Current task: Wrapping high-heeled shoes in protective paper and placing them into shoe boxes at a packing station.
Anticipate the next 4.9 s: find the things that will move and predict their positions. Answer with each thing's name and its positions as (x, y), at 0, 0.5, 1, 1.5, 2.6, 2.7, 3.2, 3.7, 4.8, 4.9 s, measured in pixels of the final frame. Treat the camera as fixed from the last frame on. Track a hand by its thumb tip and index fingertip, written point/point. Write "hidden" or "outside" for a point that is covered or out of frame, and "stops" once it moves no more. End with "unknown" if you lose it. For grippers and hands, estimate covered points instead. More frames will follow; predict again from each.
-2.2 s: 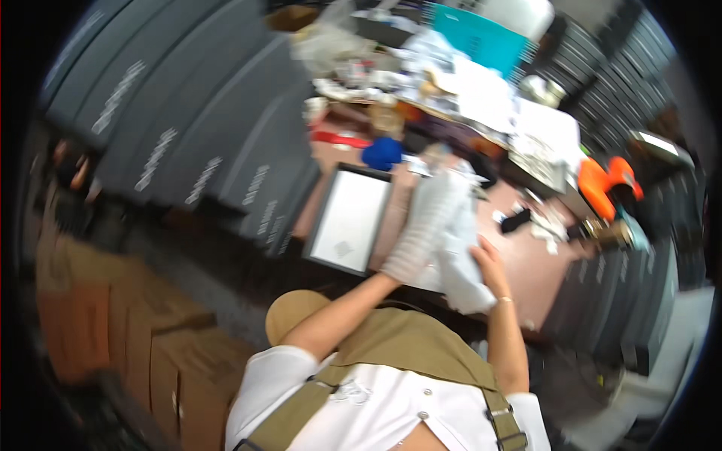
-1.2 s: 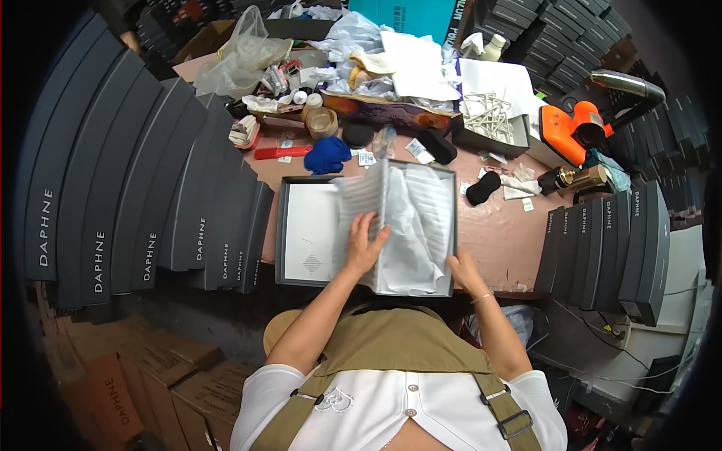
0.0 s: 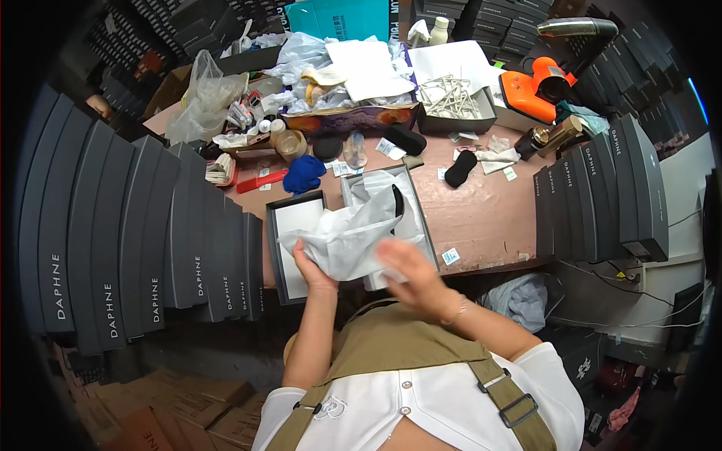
black high-heeled shoe: (395, 203) (418, 213) (370, 222) (376, 226) (361, 276) (359, 275) (358, 284) (339, 281) (355, 299) (356, 298)
white shoe wrapping bag: (344, 237) (291, 203) (305, 226) stops
white paper stuffing wad: hidden (398, 196) (383, 200) (368, 205) (348, 246) (353, 242) (382, 224) stops
white toe insert: hidden hidden hidden hidden hidden (357, 248) (385, 250) (385, 250) hidden hidden
left hand: (299, 237)/(324, 222) (286, 228)/(268, 206) (374, 241)/(359, 219) (342, 216)/(382, 213) (337, 241)/(368, 246) (330, 238)/(361, 243) (324, 242)/(354, 244) (321, 209)/(337, 217) (337, 225)/(354, 231) (336, 224)/(355, 230)
right hand: (388, 265)/(387, 242) (443, 230)/(442, 220) (382, 269)/(382, 263) (414, 160)/(412, 135) (359, 259)/(360, 255) (362, 267)/(364, 265) (331, 252)/(335, 247) (314, 252)/(330, 255) (344, 265)/(354, 266) (342, 263)/(353, 264)

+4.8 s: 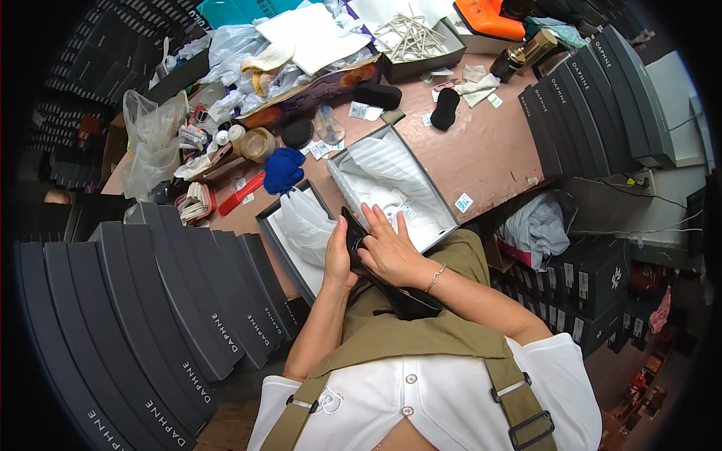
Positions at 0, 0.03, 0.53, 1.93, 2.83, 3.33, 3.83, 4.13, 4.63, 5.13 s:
black high-heeled shoe: (386, 284) (386, 283) (372, 258) (352, 247) (360, 257) (352, 242) (343, 221) (337, 214) (367, 216) (343, 192)
white paper stuffing wad: (394, 201) (394, 201) (394, 201) (353, 230) (346, 235) (348, 224) (343, 205) (337, 211) hidden hidden
white toe insert: hidden hidden (403, 222) (343, 226) (349, 227) hidden hidden hidden hidden hidden
left hand: (339, 215)/(358, 214) (338, 214)/(358, 212) (317, 225)/(347, 213) (334, 235)/(355, 228) (347, 233)/(343, 223) (356, 227)/(335, 206) (356, 235)/(345, 212) (327, 240)/(337, 220) (364, 199)/(398, 203) (343, 202)/(366, 199)
right hand: (362, 254)/(372, 250) (359, 252)/(369, 248) (408, 233)/(402, 218) (369, 225)/(362, 216) (371, 251)/(362, 237) (364, 235)/(356, 185) (360, 203)/(357, 156) (360, 218)/(354, 195) (387, 213)/(371, 184) (452, 126)/(450, 112)

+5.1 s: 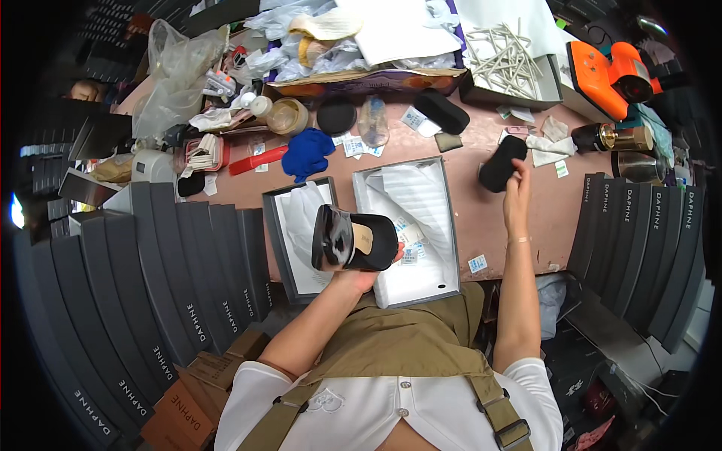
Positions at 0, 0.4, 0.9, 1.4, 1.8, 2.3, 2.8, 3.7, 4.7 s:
black high-heeled shoe: (354, 240) (323, 251) (326, 254) (330, 245) (308, 287) (303, 222) (294, 215) stops
white shoe wrapping bag: hidden hidden hidden hidden hidden hidden hidden (408, 224) (380, 223)
white foam sheet: (415, 206) (415, 206) (415, 206) (415, 206) (415, 206) (415, 206) (424, 209) (442, 241) (442, 241)
black polishing sponge: (502, 163) (504, 147) (528, 169) (455, 194) (367, 334) (473, 200) (505, 171) stops
left hand: (357, 220)/(383, 225) (337, 225)/(362, 223) (338, 222)/(366, 226) (341, 226)/(359, 223) (322, 237)/(341, 240) (305, 228)/(338, 235) (423, 232)/(407, 195) (430, 303)/(434, 284) (371, 275)/(351, 227)
right hand: (508, 182)/(513, 166) (461, 208)/(464, 195) (512, 177)/(519, 159) (471, 212)/(465, 187) (370, 309)/(354, 301) (466, 217)/(473, 194) (462, 225)/(455, 209) (430, 203)/(426, 180) (391, 265)/(410, 243)

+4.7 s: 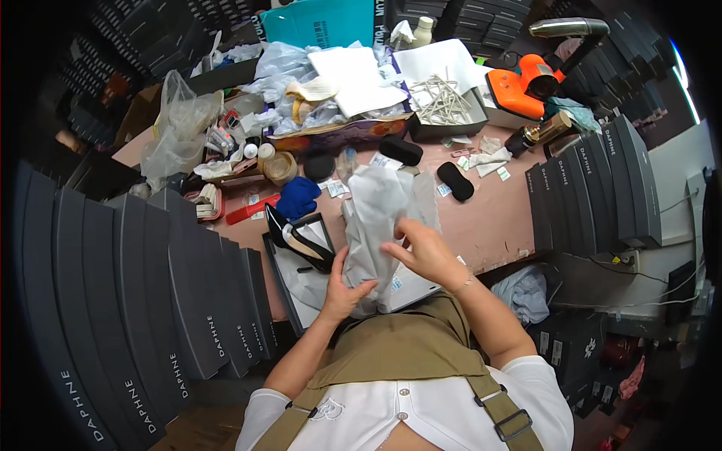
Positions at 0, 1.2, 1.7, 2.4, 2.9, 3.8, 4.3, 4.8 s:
black high-heeled shoe: hidden (405, 223) (366, 225) (382, 269) (366, 274) (343, 265) (359, 306) (360, 316)
white shoe wrapping bag: (373, 228) (397, 250) stops
white shoe support stick: hidden (417, 233) (413, 201) hidden hidden hidden hidden hidden
white paper stuffing wad: hidden (389, 209) (356, 206) hidden hidden hidden (398, 202) (398, 202)
white toe insert: hidden hidden hidden hidden (352, 252) (382, 208) stops
left hand: (373, 279)/(347, 246) (376, 230)/(395, 224) (349, 214)/(361, 212) (345, 250)/(369, 246) (331, 257)/(355, 249) (317, 254)/(342, 247) (317, 251)/(339, 250) (326, 258)/(337, 255)
right hand: (390, 253)/(400, 236) (446, 253)/(437, 235) (432, 225)/(437, 216) (363, 247)/(368, 241) (358, 258)/(364, 243) (376, 252)/(378, 235) (326, 281)/(337, 282) (356, 308)/(348, 308)

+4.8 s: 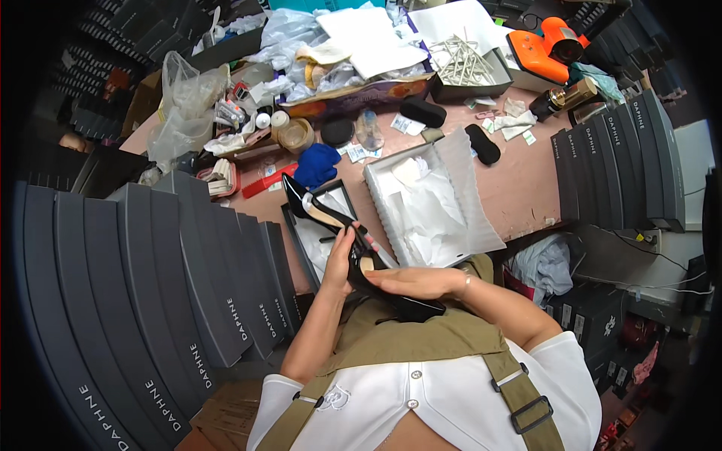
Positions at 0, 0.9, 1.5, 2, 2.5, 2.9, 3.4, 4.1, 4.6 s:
black high-heeled shoe: (386, 288) (404, 292) (391, 281) (397, 289) (391, 248) (381, 245) (389, 254) (380, 253) (386, 256)
white paper stuffing wad: (421, 167) (421, 167) (421, 167) (421, 167) (421, 167) (416, 167) (410, 167) (406, 169) (403, 170)
white toe insert: (406, 173) (406, 173) (406, 173) (406, 173) (406, 173) (398, 169) (383, 239) (369, 232) (382, 242)
left hand: (348, 228)/(359, 223) (375, 226)/(385, 223) (360, 222)/(376, 220) (358, 222)/(373, 220) (366, 242)/(390, 232) (351, 235)/(380, 226) (388, 254)/(386, 242) (367, 233)/(361, 228) (366, 239)/(364, 231)
right hand: (382, 281)/(373, 280) (388, 263)/(393, 255) (400, 284)/(387, 274) (373, 285)/(379, 274) (419, 197)/(420, 194) (414, 187)/(413, 182) (411, 177)/(407, 166) (409, 177)/(397, 156) (395, 238)/(386, 229)

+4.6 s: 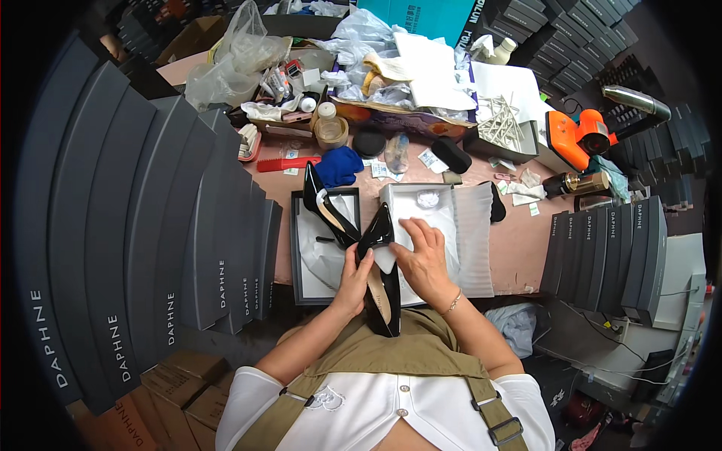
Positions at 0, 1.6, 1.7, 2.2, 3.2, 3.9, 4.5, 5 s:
black high-heeled shoe: (380, 273) (389, 277) (388, 274) (408, 271) (399, 269) (392, 286) (372, 281) (355, 241)
black polishing sponge: (496, 203) (496, 203) (496, 203) (496, 203) (499, 203) (410, 206) (406, 308) (431, 275)
white paper stuffing wad: (428, 200) (389, 258) (390, 259) (413, 251) (404, 246) (395, 272) (367, 258) hidden
left hand: (368, 251)/(367, 243) (380, 257)/(370, 233) (385, 259)/(375, 230) (406, 267)/(399, 231) (377, 216)/(408, 229) (375, 231)/(405, 240) (369, 271)/(363, 258) (360, 223)/(379, 204)
right hand: (399, 258)/(393, 247) (391, 271)/(400, 249) (390, 272)/(404, 225) (413, 254)/(430, 212) (503, 201)/(505, 183) (417, 205)/(414, 194) (408, 299)/(407, 295) (437, 265)/(438, 254)

